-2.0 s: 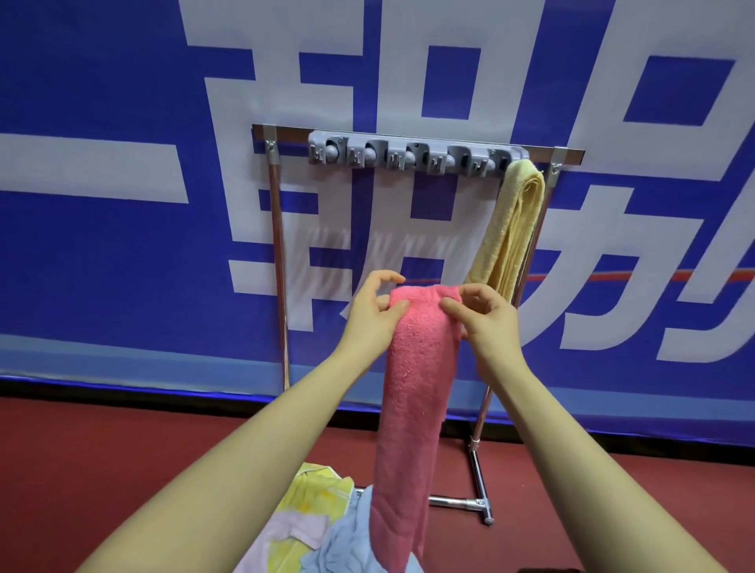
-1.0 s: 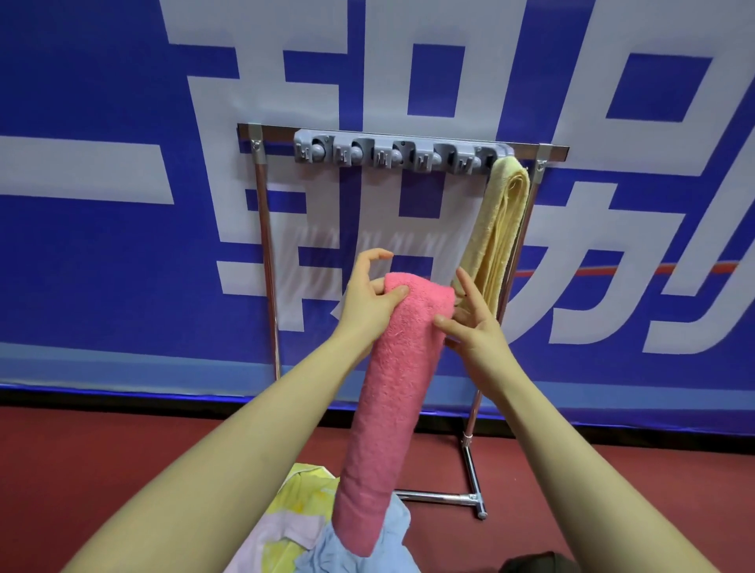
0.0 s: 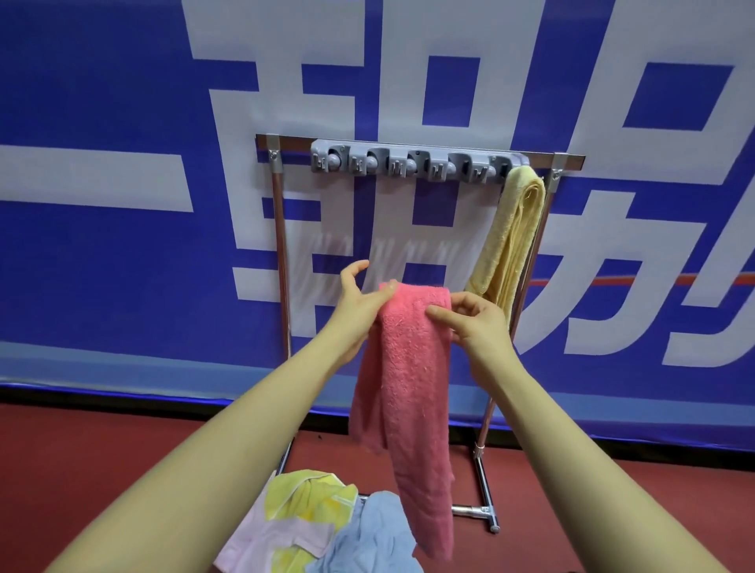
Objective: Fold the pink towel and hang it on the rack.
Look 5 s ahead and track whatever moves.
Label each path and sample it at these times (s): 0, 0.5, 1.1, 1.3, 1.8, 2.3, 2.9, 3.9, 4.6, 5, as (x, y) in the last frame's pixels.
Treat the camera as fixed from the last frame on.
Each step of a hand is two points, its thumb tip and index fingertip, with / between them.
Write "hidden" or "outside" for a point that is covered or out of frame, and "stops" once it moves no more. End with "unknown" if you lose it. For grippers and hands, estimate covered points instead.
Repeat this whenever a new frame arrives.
pink towel: (413, 402) (442, 380) (423, 402) (427, 396) (438, 389) (423, 384) (415, 384) (443, 342) (468, 256) (478, 223)
left hand: (398, 284)/(373, 262) (425, 309)/(431, 282) (418, 304)/(419, 269) (411, 297)/(420, 273) (422, 287)/(424, 275) (416, 279)/(415, 263) (417, 267)/(414, 244) (446, 262)/(447, 247) (473, 177)/(472, 167) (477, 155)/(479, 152)
right hand: (423, 310)/(431, 306) (456, 316)/(466, 281) (454, 298)/(459, 276) (450, 304)/(454, 280) (465, 302)/(463, 286) (450, 301)/(460, 279) (447, 286)/(446, 294) (472, 235)/(468, 237) (507, 176)/(511, 176) (498, 155)/(495, 154)

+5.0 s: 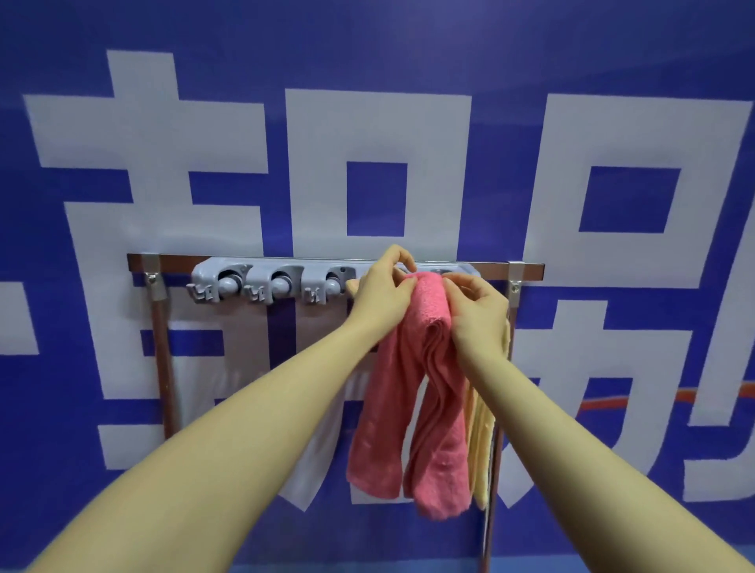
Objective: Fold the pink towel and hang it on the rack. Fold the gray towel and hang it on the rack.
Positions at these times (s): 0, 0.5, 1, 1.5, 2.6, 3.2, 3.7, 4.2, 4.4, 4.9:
pink towel: (425, 372) (423, 404) (415, 419) (426, 401) (424, 394) (429, 389) (432, 371) (435, 459) stops
left hand: (413, 278)/(415, 276) (410, 277)/(412, 277) (404, 303)/(410, 296) (420, 380)/(411, 342) (407, 368)/(403, 372) (420, 396)/(407, 402) (411, 492)/(419, 441) (387, 566)/(391, 508) outside/(372, 546) outside
right hand: (441, 279)/(436, 276) (436, 296)/(430, 290) (449, 312)/(423, 311) (438, 365)/(429, 360) (450, 393)/(443, 386) (438, 401)/(435, 387) (428, 462)/(427, 429) (430, 556)/(417, 515) outside/(410, 562) outside

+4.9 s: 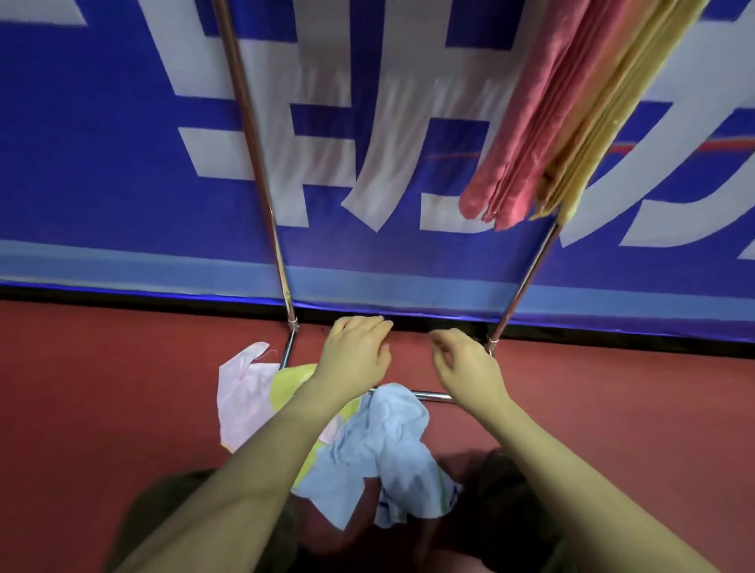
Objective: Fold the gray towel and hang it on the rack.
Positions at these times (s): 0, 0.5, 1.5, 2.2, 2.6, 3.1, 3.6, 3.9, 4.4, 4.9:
blue-gray striped towel: (399, 449) (399, 449) (398, 444) (381, 403) (374, 391) (392, 386) (378, 372) (381, 372) (400, 372) (418, 369)
left hand: (383, 352)/(385, 341) (363, 374)/(362, 372) (385, 385)/(384, 390) (370, 347)/(373, 351) (357, 337)/(361, 338) (390, 352)/(393, 349) (365, 314)/(367, 317) (352, 330)/(351, 333) (401, 336)/(405, 331) (432, 262)/(436, 268)
right hand: (438, 349)/(430, 335) (400, 370)/(397, 363) (405, 387)/(403, 391) (386, 368)/(390, 359) (398, 365)/(398, 368) (398, 346)/(395, 348) (389, 360)/(395, 363) (403, 356)/(408, 357) (409, 325)/(408, 326) (446, 276)/(450, 278)

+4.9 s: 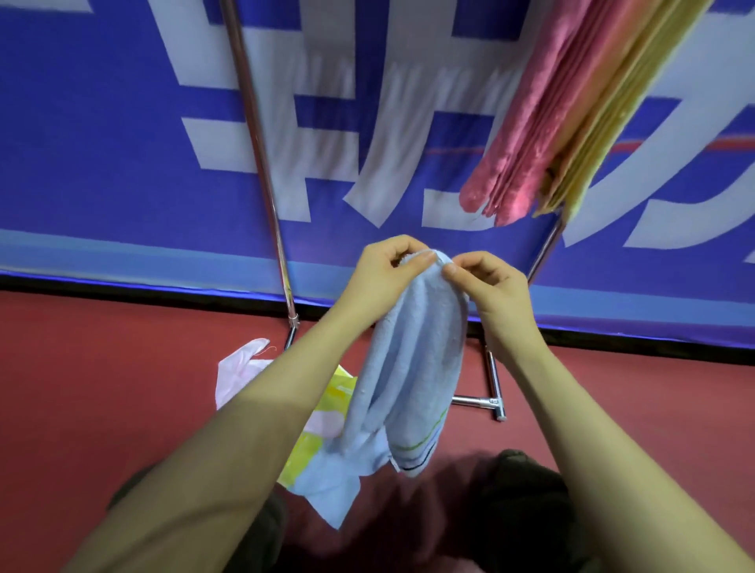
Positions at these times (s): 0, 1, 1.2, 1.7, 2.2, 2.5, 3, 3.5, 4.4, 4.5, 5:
blue-gray striped towel: (413, 360) (458, 397) (472, 404) (375, 353) (351, 382) (406, 363) (428, 384) (377, 365) (441, 377) (411, 371) (374, 367)
left hand: (430, 255)/(434, 261) (466, 260)/(470, 265) (472, 223)/(479, 234) (351, 156)/(363, 172) (419, 224)/(410, 241) (428, 171)/(434, 190) (472, 66)/(484, 86) (390, 112)/(402, 108) (431, 58)/(442, 65) (404, 38)/(416, 39) (411, 162)/(412, 130)
right hand: (444, 269)/(448, 271) (475, 229)/(479, 241) (496, 226)/(496, 233) (509, 244)/(512, 245) (451, 153)/(445, 164) (471, 143)/(466, 154) (516, 175)/(521, 154) (516, 163)/(508, 164) (484, 168)/(483, 163) (476, 200)/(475, 195) (479, 178)/(483, 182)

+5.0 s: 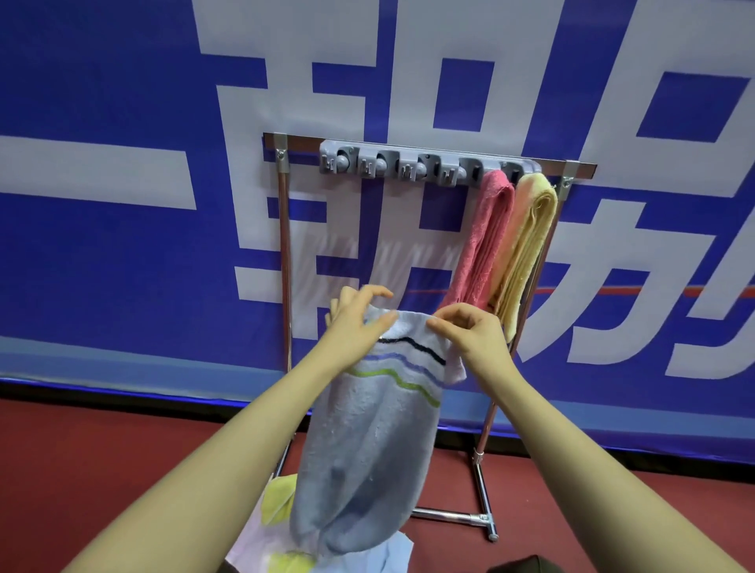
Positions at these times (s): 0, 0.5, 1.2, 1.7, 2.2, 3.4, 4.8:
blue-gray striped towel: (372, 431) (407, 429) (368, 415) (372, 430) (402, 454) (389, 455) (421, 436)
left hand: (392, 311)/(393, 295) (423, 313)/(429, 312) (357, 279)/(362, 284) (407, 307)/(408, 313) (370, 310)/(391, 303) (390, 316)/(396, 309) (429, 335)/(419, 340)
right hand: (428, 320)/(430, 322) (426, 307)/(426, 308) (441, 334)/(443, 338) (416, 306)/(415, 307) (444, 302)/(443, 305) (424, 328)/(422, 326) (455, 295)/(447, 287)

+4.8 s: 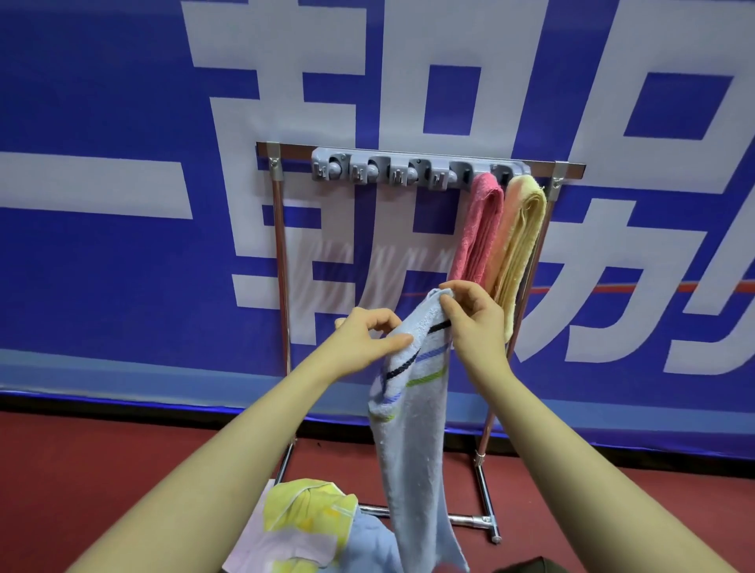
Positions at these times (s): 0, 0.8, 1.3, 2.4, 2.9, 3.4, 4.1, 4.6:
blue-gray striped towel: (413, 437) (420, 410) (421, 424) (405, 426) (399, 417) (401, 418) (397, 421) (405, 432)
left hand: (418, 337)/(410, 342) (410, 316)/(400, 322) (390, 314)/(368, 321) (379, 314)/(376, 310) (384, 288)/(380, 290) (372, 300)/(372, 299) (363, 291)/(369, 293) (371, 325)/(394, 321)
right hand: (444, 297)/(437, 290) (475, 275)/(468, 267) (479, 291)/(474, 283) (468, 299)/(464, 286) (467, 290)/(462, 283) (466, 294)/(463, 291) (462, 291)/(463, 294) (457, 303)/(457, 307)

